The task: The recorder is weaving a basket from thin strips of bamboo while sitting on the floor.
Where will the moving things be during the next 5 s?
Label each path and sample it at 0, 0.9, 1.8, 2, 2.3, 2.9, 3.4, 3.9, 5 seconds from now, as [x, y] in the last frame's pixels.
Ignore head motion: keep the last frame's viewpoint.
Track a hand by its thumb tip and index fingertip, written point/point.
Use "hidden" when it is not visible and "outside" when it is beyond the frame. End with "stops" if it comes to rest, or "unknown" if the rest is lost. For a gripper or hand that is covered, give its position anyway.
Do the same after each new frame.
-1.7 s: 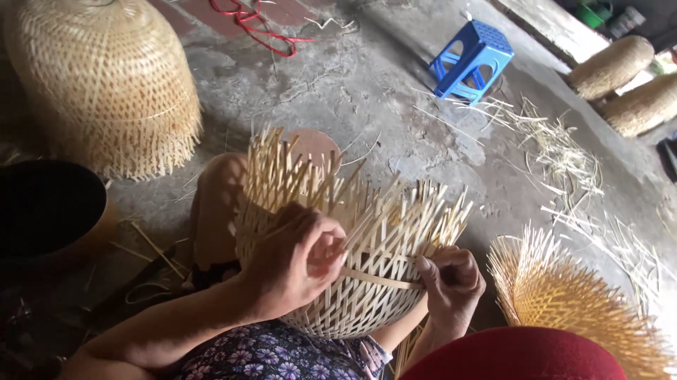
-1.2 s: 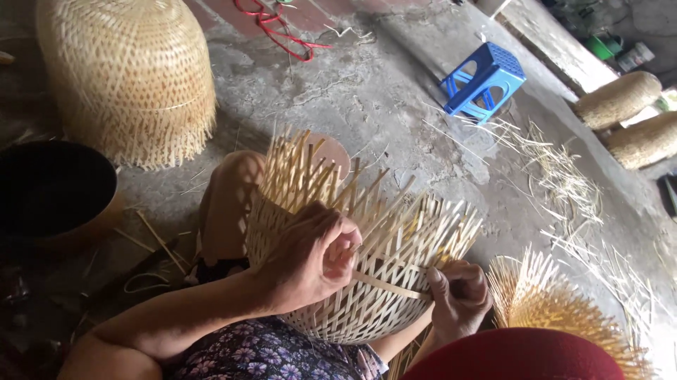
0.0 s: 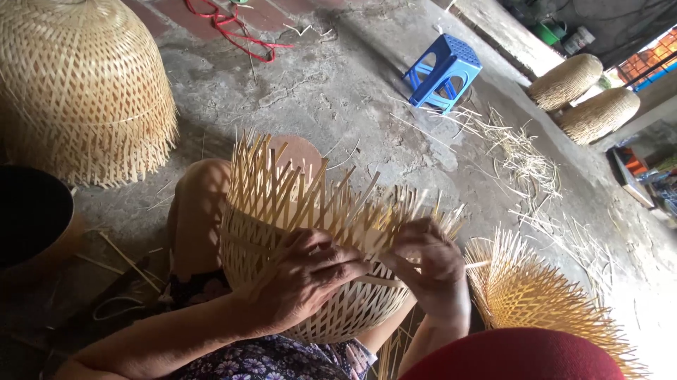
long thin bamboo strip: [428, 266] [444, 270] [448, 277] [448, 279] [439, 275] [441, 282] [437, 279] [438, 285] hidden
left hand: [348, 283]/[360, 273] [351, 282]/[353, 264] [339, 258]/[333, 238] [340, 258]/[330, 249] [345, 261]/[335, 228] [342, 263]/[323, 228] [334, 266]/[309, 227] [319, 260]/[309, 245] [314, 257]/[309, 234]
right hand: [382, 259]/[391, 254] [362, 244]/[369, 236] [356, 245]/[365, 240] [349, 245]/[355, 226] [348, 261]/[352, 248] [346, 244]/[352, 236] [335, 248]/[343, 235] [331, 247]/[354, 228] [318, 243]/[332, 226]

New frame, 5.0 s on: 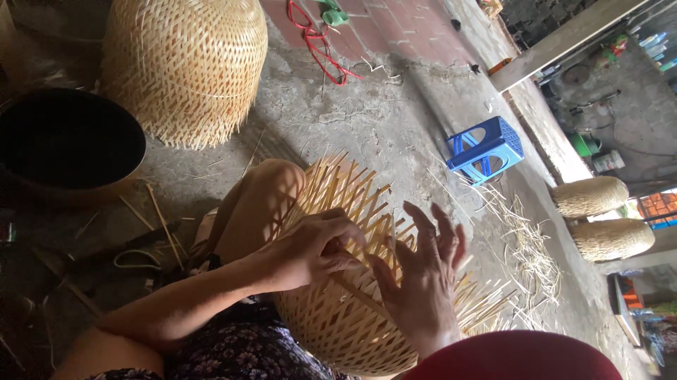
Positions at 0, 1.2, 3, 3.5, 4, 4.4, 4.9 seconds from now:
partly woven bamboo basket: [365, 280] [361, 275] [384, 273] [383, 276] stops
long thin bamboo strip: hidden [501, 339] [484, 309] [457, 298] [482, 318] [505, 320] [539, 367]
left hand: [357, 269]/[359, 246] [327, 244]/[329, 215] [385, 290]/[408, 259] [392, 282]/[400, 262] [389, 279]/[416, 250] [391, 281]/[406, 259] [388, 282]/[399, 265]
right hand: [368, 257]/[385, 246] [453, 331]/[453, 316] unknown

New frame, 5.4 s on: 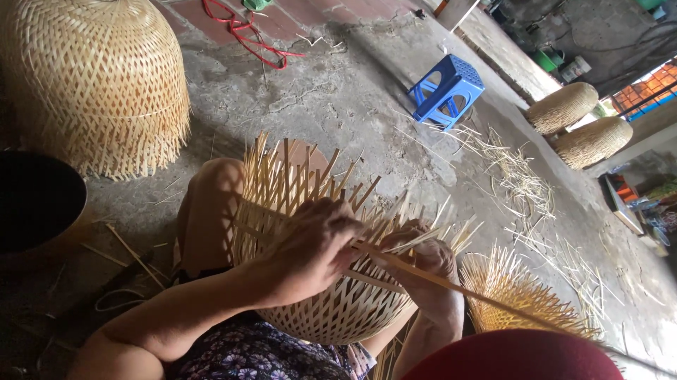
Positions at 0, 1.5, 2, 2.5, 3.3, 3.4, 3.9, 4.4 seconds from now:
long thin bamboo strip: [497, 304] [502, 312] [521, 295] [521, 299] [526, 301] [526, 301] [528, 305] [516, 357]
left hand: [347, 254]/[359, 224] [377, 267]/[388, 261] [372, 256]/[386, 246] [373, 265]/[386, 246] [368, 257]/[385, 247] [366, 256]/[386, 247] [374, 263]/[388, 246] [390, 274]/[397, 264]
right hand: [380, 260]/[385, 247] [402, 252]/[412, 229] [403, 265]/[410, 248] [398, 265]/[412, 259] [400, 266]/[405, 263] [397, 266]/[404, 263] [390, 274]/[392, 261] [393, 273]/[395, 257]

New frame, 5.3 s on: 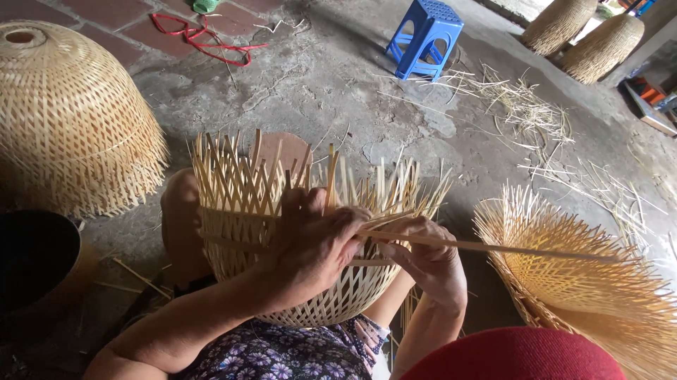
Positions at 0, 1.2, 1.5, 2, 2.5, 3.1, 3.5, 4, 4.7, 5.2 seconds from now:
long thin bamboo strip: [492, 248] [464, 228] [462, 250] [452, 227] [452, 215] [448, 232] [438, 232] [439, 227] [435, 225] [429, 229]
left hand: [361, 242]/[359, 226] [317, 244]/[306, 215] [317, 240]/[309, 221] [324, 236]/[311, 223] [314, 234]/[311, 219] [321, 245]/[308, 217] [329, 259]/[324, 225] [330, 258]/[327, 222] [331, 259]/[326, 224] [335, 261]/[325, 206]
right hand: [387, 251]/[393, 233] [346, 236]/[351, 209] [335, 222]/[342, 192] [367, 245]/[373, 238] [431, 227]/[433, 222] [420, 228]/[428, 220] [419, 229]/[429, 222] [376, 225]/[375, 212] [360, 219]/[364, 207] [341, 223]/[350, 210]

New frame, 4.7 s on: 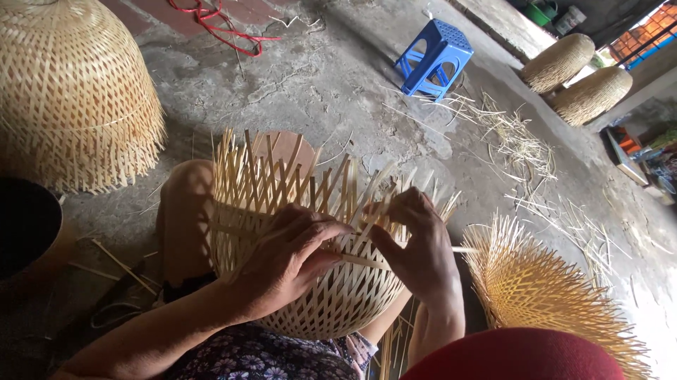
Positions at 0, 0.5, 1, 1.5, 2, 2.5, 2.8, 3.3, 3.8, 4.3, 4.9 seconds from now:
partly woven bamboo basket: [322, 248] [320, 250] [316, 254] [316, 256] [313, 259] [311, 261] [317, 259] [317, 257] [328, 250] [319, 247] [335, 245]
long thin bamboo strip: [455, 249] [450, 254] [441, 257] [443, 262] [442, 270] [436, 270] [437, 269] [434, 266] [418, 250] [444, 258] [443, 253]
left hand: [342, 268]/[345, 234] [346, 271]/[348, 216] [346, 273]/[348, 213] [342, 250]/[333, 236] [330, 247]/[326, 233] [326, 250]/[317, 215] [326, 251]/[313, 221] [325, 249]/[318, 228] [292, 247]/[281, 222] [209, 202]/[217, 183] [229, 194]/[220, 181]
right hand: [374, 231]/[379, 219] [356, 233]/[364, 221] [378, 234]/[384, 225] [352, 236]/[364, 223] [352, 231]/[361, 216] [339, 232]/[346, 219] [331, 238]/[342, 215] [332, 231]/[344, 202] [462, 268]/[458, 265] [413, 270]/[422, 254] [453, 264]/[456, 245]

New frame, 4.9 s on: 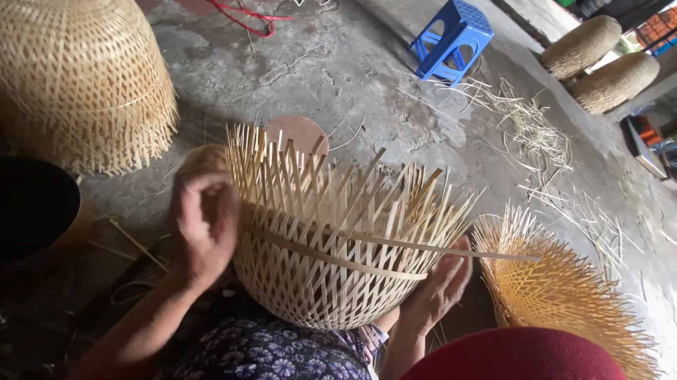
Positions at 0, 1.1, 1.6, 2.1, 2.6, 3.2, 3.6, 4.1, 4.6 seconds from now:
long thin bamboo strip: [450, 251] [476, 296] [475, 312] [463, 276] [473, 284] [461, 271] [473, 293] [493, 320] [458, 272]
left hand: [237, 181]/[228, 168] [352, 255]/[352, 238] [364, 257]/[363, 249] [367, 253]/[377, 243] [376, 261]/[385, 249] [375, 264]/[389, 230] [379, 267]/[403, 217] [384, 274]/[399, 197] [386, 273]/[401, 197]
right hand: [459, 263]/[463, 244] [362, 249]/[368, 242] [380, 245]/[380, 240] [406, 250]/[407, 242] [431, 256]/[430, 228] [399, 265]/[408, 254] [398, 248]/[406, 237] [367, 248]/[379, 235] [398, 274]/[403, 273]

